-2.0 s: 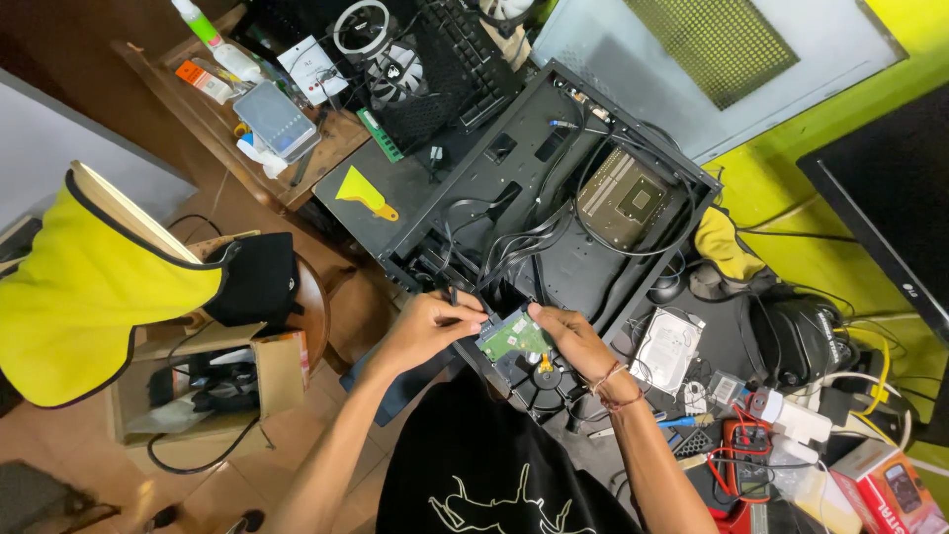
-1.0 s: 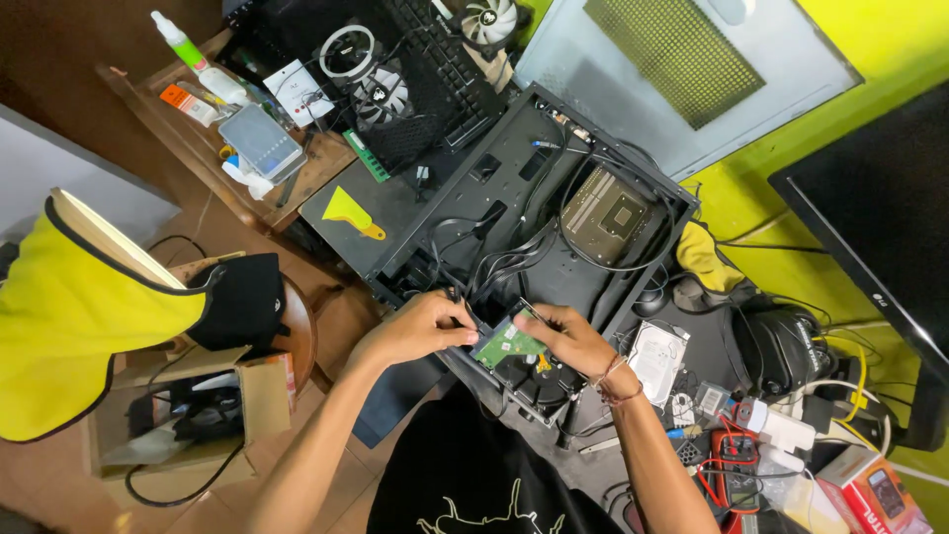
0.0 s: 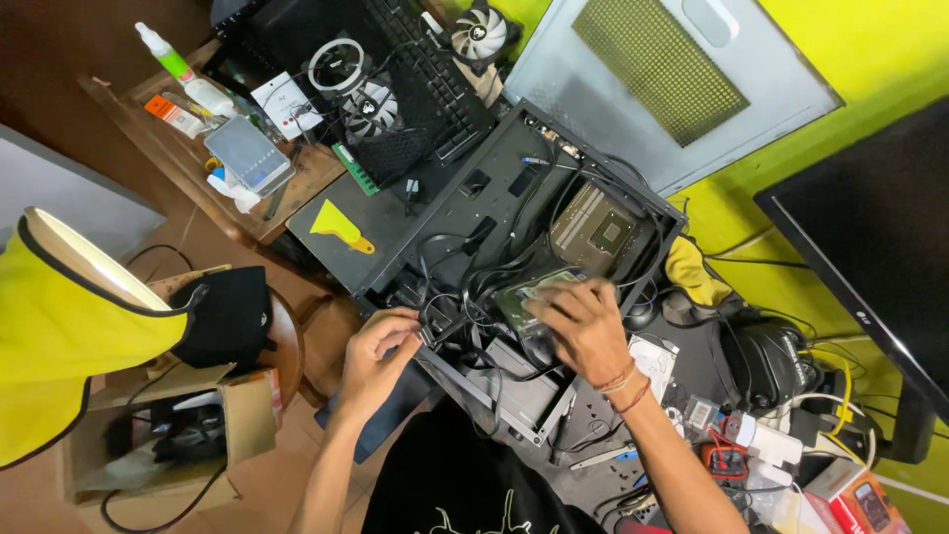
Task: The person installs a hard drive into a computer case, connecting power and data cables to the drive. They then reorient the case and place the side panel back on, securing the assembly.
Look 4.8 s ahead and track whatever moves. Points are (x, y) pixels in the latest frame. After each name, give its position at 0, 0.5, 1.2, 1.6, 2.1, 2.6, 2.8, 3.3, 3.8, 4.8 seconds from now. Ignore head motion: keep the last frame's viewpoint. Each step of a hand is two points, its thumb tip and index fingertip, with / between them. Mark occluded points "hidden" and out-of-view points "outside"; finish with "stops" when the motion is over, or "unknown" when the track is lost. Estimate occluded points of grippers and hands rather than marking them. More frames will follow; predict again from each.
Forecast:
black drive cables: (452, 316) (470, 319) (529, 388) (529, 388) (529, 388) (499, 304) (497, 299) (492, 296) (483, 306) (483, 306)
left hand: (420, 338)/(422, 326) (426, 331)/(420, 298) (503, 284)/(476, 305) (504, 322)/(476, 346) (421, 356)/(400, 353) (499, 338)/(489, 319) (494, 329)/(487, 324) (497, 326)/(487, 322) (471, 295)/(472, 285) (404, 264)/(411, 259)
right hand: (544, 326)/(529, 308) (543, 334)/(528, 318) (584, 396)/(624, 407) (557, 408)/(598, 419) (560, 399)/(595, 415) (559, 329)/(583, 297) (556, 316)/(586, 287) (569, 310)/(598, 281) (584, 312)/(608, 284) (548, 359)/(572, 289)

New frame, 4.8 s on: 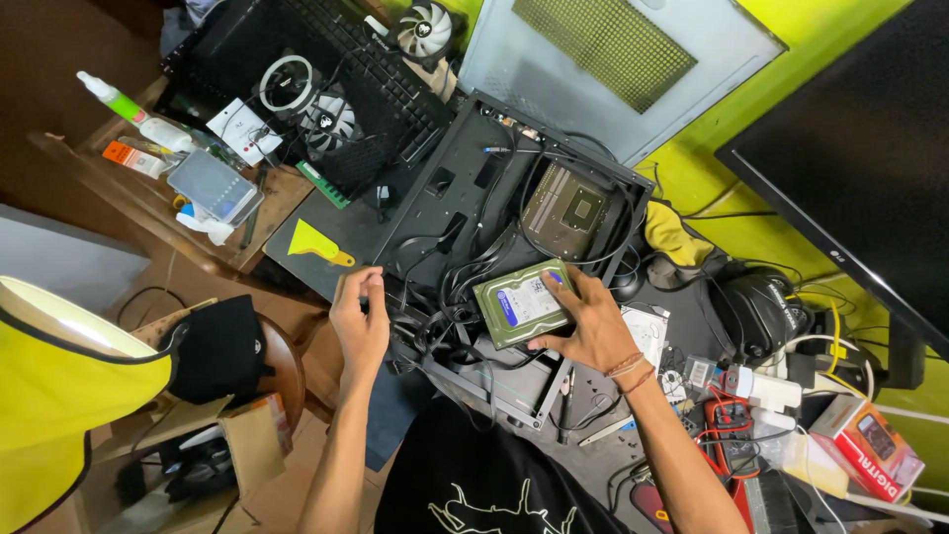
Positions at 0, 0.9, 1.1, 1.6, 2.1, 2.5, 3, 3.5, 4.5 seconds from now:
hard drive with blue and white label: (526, 303) (491, 351) (487, 345) (506, 316) (509, 313) (492, 349) (481, 294) (489, 305) (490, 307)
black drive cables: (452, 309) (446, 310) (446, 305) (448, 285) (449, 282) (447, 301) (428, 303) (436, 313) (446, 278)
left hand: (373, 277)/(380, 272) (460, 365)/(450, 328) (463, 357)/(451, 325) (483, 310)/(457, 295) (471, 312)/(453, 300) (453, 357)/(450, 332) (432, 314)/(432, 307) (439, 323)/(447, 318) (425, 194)/(407, 191)
right hand: (531, 348)/(544, 276) (490, 377)/(521, 354) (525, 356)/(537, 348) (543, 327)/(553, 331) (538, 337)/(555, 318) (563, 335)/(587, 301) (566, 329)/(585, 308) (566, 329)/(591, 306) (519, 314)/(540, 296)

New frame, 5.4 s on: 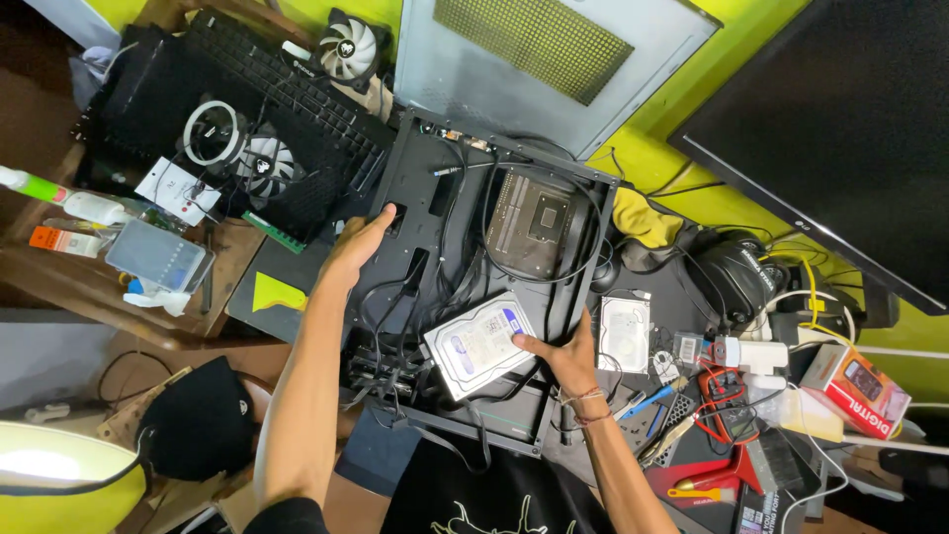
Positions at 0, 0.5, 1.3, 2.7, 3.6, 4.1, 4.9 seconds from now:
hard drive with blue and white label: (482, 344) (500, 359) (515, 286) hidden (559, 348) (547, 384) (531, 362)
dark gray computer case: (477, 279) (473, 269) (416, 201) (445, 244) (434, 286) (446, 311) (456, 321)
left hand: (389, 208)/(376, 229) (374, 218)/(361, 241) (334, 281)/(335, 304) (480, 422)/(459, 413) (479, 424)/(452, 414) (496, 438)/(471, 431) (488, 460)/(485, 455)
right hand: (521, 345)/(579, 304) (543, 352)/(587, 308) (527, 247)/(540, 191) (547, 275)/(550, 269) (560, 312)/(556, 310) (554, 362)/(550, 371) (546, 338)/(555, 342)

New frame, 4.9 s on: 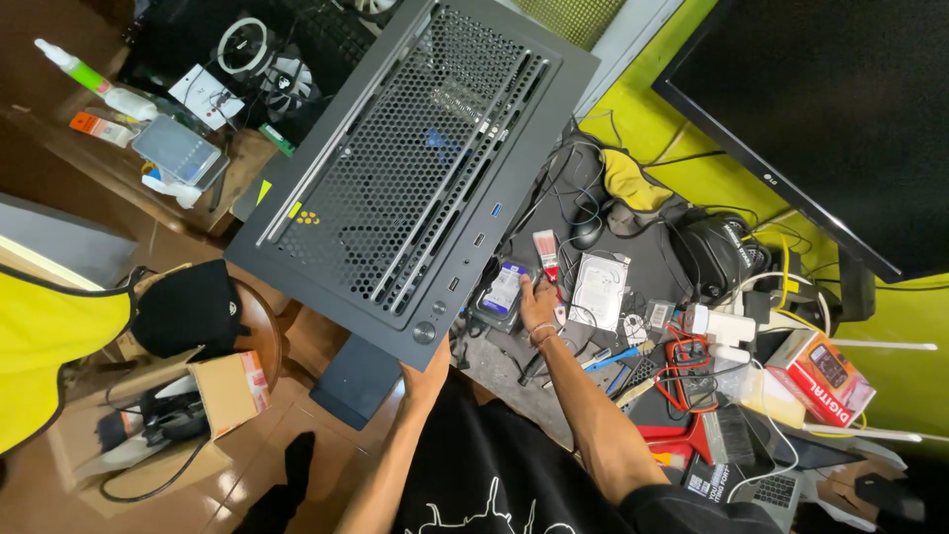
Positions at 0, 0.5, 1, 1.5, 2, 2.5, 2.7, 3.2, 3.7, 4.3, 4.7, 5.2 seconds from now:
hard drive with blue and white label: (503, 292) (507, 287) (508, 286) (510, 283) (534, 267) (534, 267) (534, 267) (534, 267) (534, 267) (534, 267) hidden hidden
dark gray computer case: (415, 175) (423, 157) (415, 177) (410, 187) (420, 162) (427, 156) (442, 150) (451, 147) (455, 166) (462, 176) stops
left hand: (428, 310)/(429, 315) (437, 318)/(417, 307) (442, 321)/(419, 310) (444, 352)/(415, 307) (284, 258)/(292, 254) (300, 274)/(311, 263) (326, 288)/(335, 275) (350, 307)/(357, 299) (421, 339)/(409, 336) (489, 376)/(490, 374) (461, 377)/(465, 375) (318, 381)/(329, 379)
right hand: (522, 276)/(532, 286) (506, 282)/(535, 279) (504, 305)/(538, 275) (507, 295)/(539, 267) (498, 255)/(505, 233) (505, 254)/(509, 239) (519, 258)/(520, 247) (531, 256)/(527, 254) (547, 283)/(542, 288) (560, 347)/(558, 340) (520, 371)/(517, 366) (385, 351)/(387, 331)

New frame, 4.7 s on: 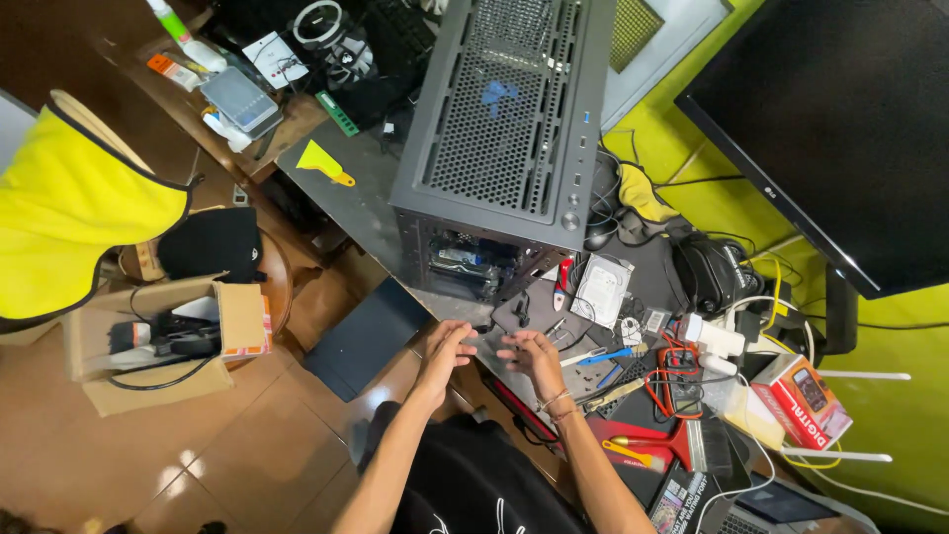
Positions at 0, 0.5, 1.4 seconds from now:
left hand: (468, 326)/(470, 328) (336, 305)/(345, 307) (314, 206)/(321, 213)
right hand: (520, 339)/(517, 336) (400, 292)/(404, 278) (348, 235)/(377, 204)

